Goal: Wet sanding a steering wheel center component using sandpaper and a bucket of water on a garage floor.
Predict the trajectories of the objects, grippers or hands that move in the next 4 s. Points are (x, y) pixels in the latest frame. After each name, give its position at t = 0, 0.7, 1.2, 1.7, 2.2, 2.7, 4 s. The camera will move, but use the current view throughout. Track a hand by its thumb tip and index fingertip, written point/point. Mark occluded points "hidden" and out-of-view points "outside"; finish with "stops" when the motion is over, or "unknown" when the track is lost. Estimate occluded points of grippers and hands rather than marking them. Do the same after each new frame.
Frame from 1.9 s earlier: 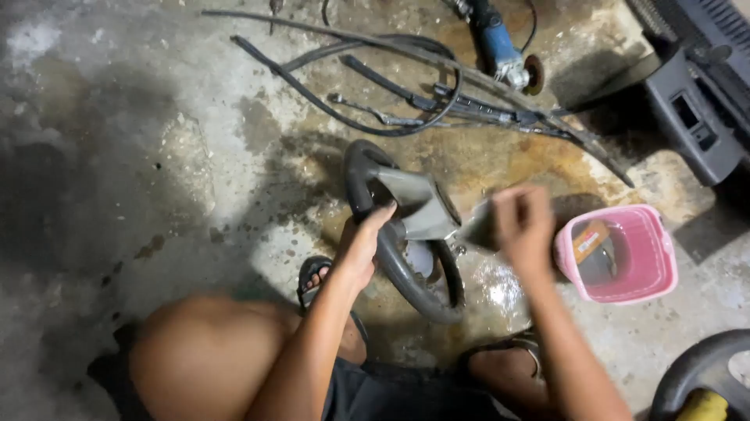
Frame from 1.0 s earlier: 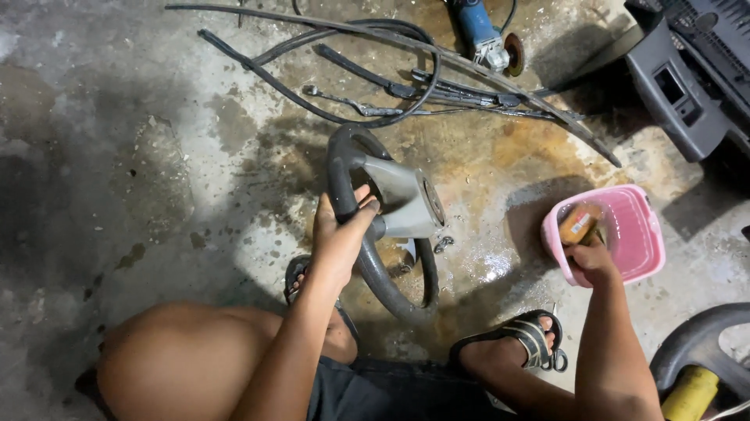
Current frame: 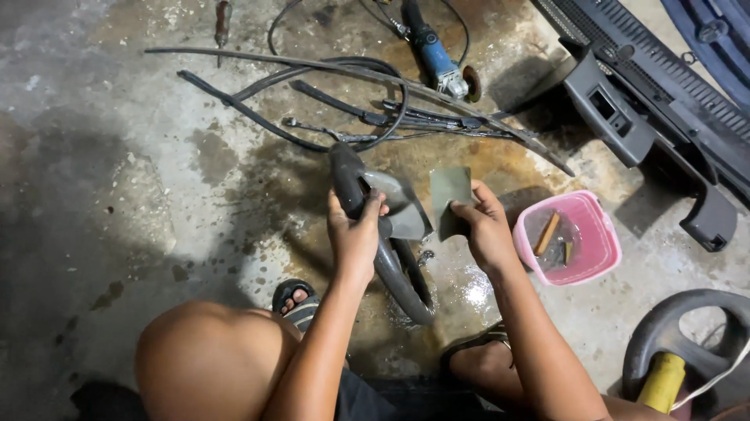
gray-green piece of sandpaper: (450, 201) (445, 205) (394, 219) (410, 204) (412, 216) (414, 227) hidden
left hand: (377, 193)/(360, 185) (375, 195)/(355, 185) (372, 189)/(354, 182) (364, 201)/(347, 197) (363, 201)/(349, 200) (351, 198)/(335, 196) (350, 198)/(337, 201)
right hand: (453, 205)/(452, 188) (434, 223)/(439, 195) (402, 243)/(389, 218) (424, 223)/(411, 201) (438, 211)/(430, 194) (422, 253)/(406, 240) (408, 257)/(394, 246)

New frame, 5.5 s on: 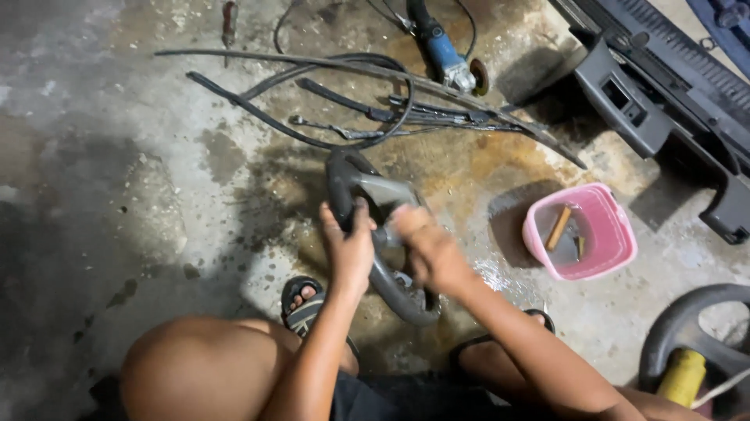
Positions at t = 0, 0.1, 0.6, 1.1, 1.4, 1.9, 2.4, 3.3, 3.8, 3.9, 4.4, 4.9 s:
black steering wheel with gray hub: (382, 225) (379, 231) (381, 233) (381, 229) (378, 229) (384, 229) (382, 229) (375, 232) (378, 234) (382, 235) (382, 229) (413, 232)
gray-green piece of sandpaper: hidden hidden (400, 202) (424, 222) (420, 221) (412, 219) (431, 224) (422, 214) (420, 221) (431, 217) (558, 244) (558, 193)
left hand: (364, 203)/(339, 201) (351, 200)/(332, 197) (352, 204)/(331, 202) (340, 199)/(320, 204) (343, 196)/(324, 200) (349, 200)/(329, 202) (333, 200)/(321, 206) (323, 220)/(314, 226) (327, 224)/(317, 229) (330, 223)/(318, 226) (351, 204)/(334, 200) (421, 223)/(407, 204)
right hand: (411, 243)/(393, 222) (407, 247)/(391, 217) (404, 236)/(390, 216) (433, 250)/(420, 232) (409, 252)/(391, 242) (421, 251)/(403, 237) (434, 222)/(431, 217) (422, 218)/(418, 211) (423, 228)/(415, 223) (432, 217)/(425, 213) (544, 250)/(553, 253) (567, 196)/(566, 193)

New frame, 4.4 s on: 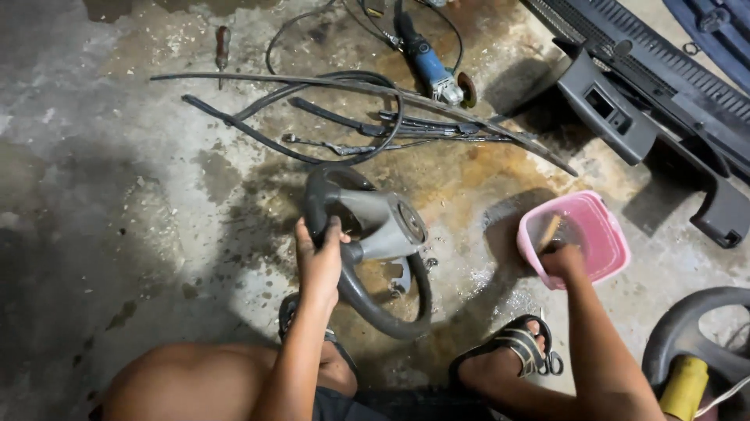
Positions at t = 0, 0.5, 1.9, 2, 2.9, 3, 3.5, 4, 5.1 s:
black steering wheel with gray hub: (370, 242) (400, 244) (425, 266) (425, 267) (422, 246) (423, 245) (423, 245) (428, 244) (430, 242)
gray-green piece of sandpaper: (551, 248) (545, 198) hidden hidden (439, 251) (438, 250) (435, 244) hidden (458, 249)
left hand: (338, 219)/(322, 215) (407, 235)/(393, 217) (445, 224)/(432, 210) (452, 223)/(441, 209) (450, 212)/(445, 200) (452, 208)/(445, 198) (452, 213)/(449, 201) (460, 199)/(450, 192) (467, 195)/(454, 193)
right hand: (537, 255)/(546, 257) (553, 201)/(553, 198) (445, 296)/(427, 265) (432, 282)/(421, 253) (450, 286)/(434, 255) (452, 254)/(436, 226) (450, 271)/(431, 243) (451, 251)/(437, 233) (453, 239)/(470, 247)

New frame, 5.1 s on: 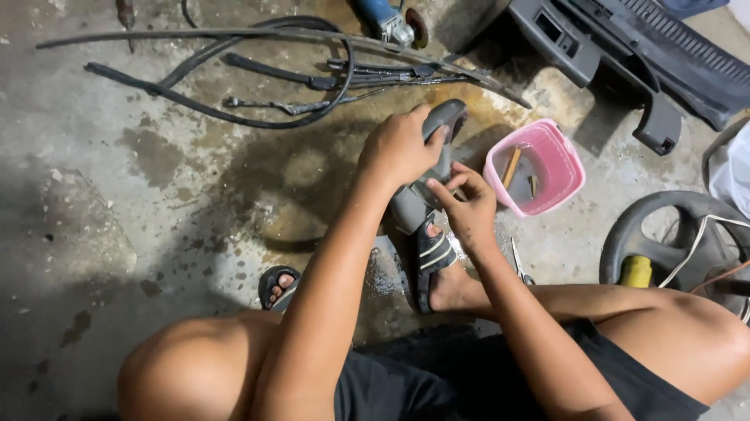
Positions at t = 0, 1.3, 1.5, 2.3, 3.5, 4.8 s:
gray-green piece of sandpaper: (436, 192) (446, 176) (452, 160) (437, 201) (436, 170) (443, 159)
right hand: (430, 183)/(447, 188) (432, 175)/(457, 156) (434, 147)/(464, 117) (428, 199)/(428, 191) (440, 174)/(431, 160) (444, 178)/(431, 164)

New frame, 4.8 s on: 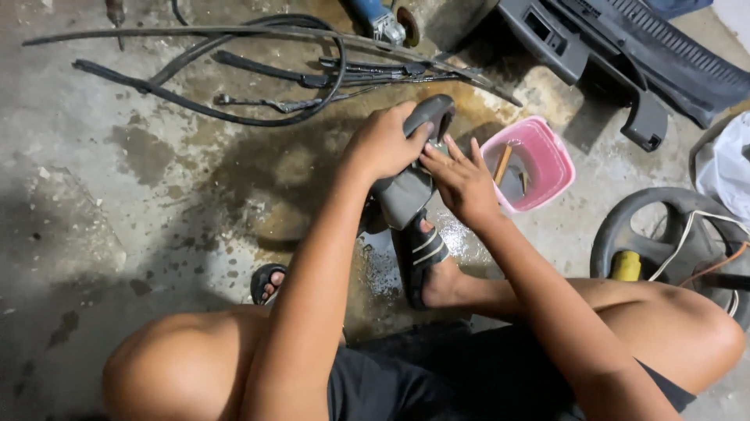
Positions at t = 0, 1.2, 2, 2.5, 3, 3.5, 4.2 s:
gray-green piece of sandpaper: (432, 154) (403, 183) (407, 193) (401, 188) (407, 202) (398, 183) (407, 214)
left hand: (429, 129)/(420, 130) (426, 134)/(423, 124) (422, 141)/(421, 125) (422, 135)/(421, 130) (421, 144)/(423, 124) (424, 142)/(428, 125) (415, 131)/(418, 121)
right hand: (434, 174)/(421, 160) (416, 198)/(404, 179) (418, 215)/(406, 197) (408, 201)/(397, 188) (412, 229)/(404, 202) (410, 203)/(399, 181) (415, 220)/(402, 214)

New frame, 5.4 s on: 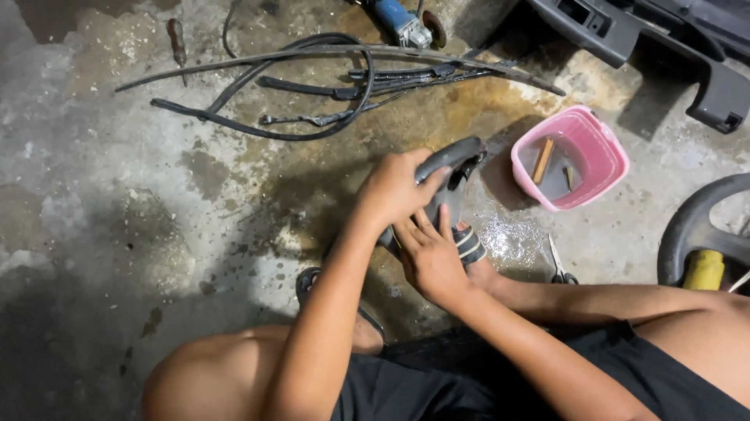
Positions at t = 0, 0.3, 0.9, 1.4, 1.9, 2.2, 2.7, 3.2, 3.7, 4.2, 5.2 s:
black steering wheel with gray hub: (422, 208) (417, 204) (416, 203) (414, 204) (415, 201) (416, 201) (414, 196) (413, 195) (408, 196) (409, 194) (405, 184)
gray-green piece of sandpaper: hidden hidden hidden hidden hidden hidden hidden (416, 204) (407, 201) (402, 201) (574, 178)
left hand: (444, 176)/(436, 174) (442, 165)/(432, 164) (443, 159)/(429, 162) (447, 157)/(432, 158) (443, 158)/(429, 159) (448, 160)/(435, 158) (446, 151)/(432, 143) (445, 150)/(428, 152) (441, 145)/(427, 148) (442, 144)/(422, 147) (436, 132)/(421, 138)
right hand: (400, 248)/(392, 217) (397, 232)/(389, 211) (401, 228)/(393, 210) (409, 235)/(395, 210) (410, 244)/(393, 217) (415, 237)/(395, 210) (409, 220)/(391, 197) (433, 241)/(408, 212) (423, 233)/(404, 207) (409, 229)/(397, 203) (562, 172)/(559, 172)

